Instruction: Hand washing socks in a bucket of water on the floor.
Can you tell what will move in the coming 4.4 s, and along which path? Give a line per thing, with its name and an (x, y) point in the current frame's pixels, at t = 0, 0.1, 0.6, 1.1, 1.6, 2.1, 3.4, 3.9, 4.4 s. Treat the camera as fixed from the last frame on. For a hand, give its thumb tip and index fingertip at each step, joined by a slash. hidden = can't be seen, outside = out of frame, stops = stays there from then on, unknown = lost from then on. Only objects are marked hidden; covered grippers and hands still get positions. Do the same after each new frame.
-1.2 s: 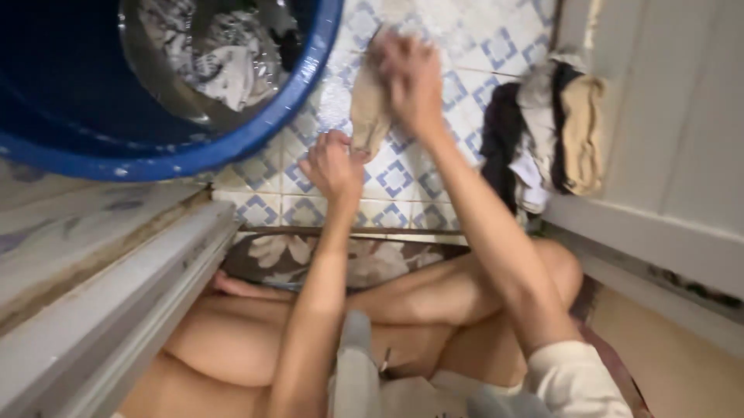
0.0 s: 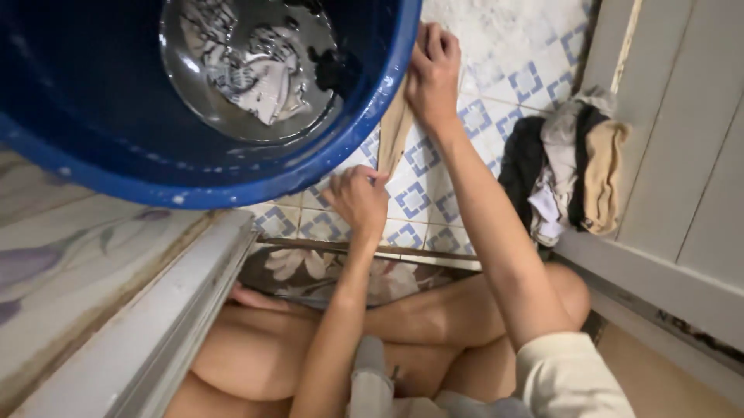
wet beige sock: (394, 122) (387, 120) (408, 140) (382, 137) (384, 135) (394, 150) (397, 139) (398, 144) (394, 148)
wooden scrub brush: (416, 49) (409, 59) (474, 151) (393, 92) (389, 154) (417, 52) (401, 73) (389, 181) (434, 179)
left hand: (382, 175)/(374, 174) (380, 170)/(369, 162) (391, 186)/(383, 154) (385, 198)/(388, 172) (392, 205)/(387, 174) (391, 207)/(398, 179) (396, 216)/(403, 193) (390, 196)/(374, 199) (391, 188)/(375, 163)
right hand: (412, 68)/(404, 35) (409, 73)/(401, 46) (466, 161)/(458, 134) (400, 116)/(387, 88) (400, 165)/(392, 147) (425, 66)/(426, 35) (410, 96)/(398, 70) (399, 184)/(386, 165) unknown

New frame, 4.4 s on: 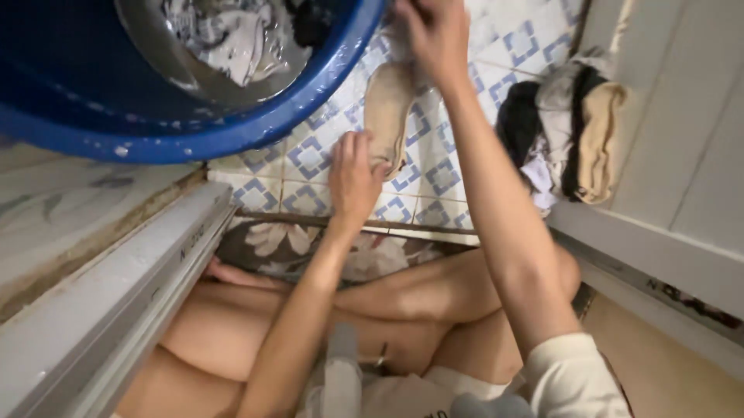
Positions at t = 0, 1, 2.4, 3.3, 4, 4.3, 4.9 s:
wet beige sock: (388, 116) (548, 123) (408, 114) (419, 100) (403, 99) (407, 87) (391, 99)
wooden scrub brush: (429, 149) (520, 146) (430, 78) (396, 141) (402, 136) (424, 8) (395, 93)
left hand: (385, 159)/(369, 132) (561, 103)/(553, 97) (382, 192)/(387, 158) (402, 187)/(394, 149) (395, 179)/(389, 143) (402, 191)/(397, 150) (407, 198)/(395, 156)

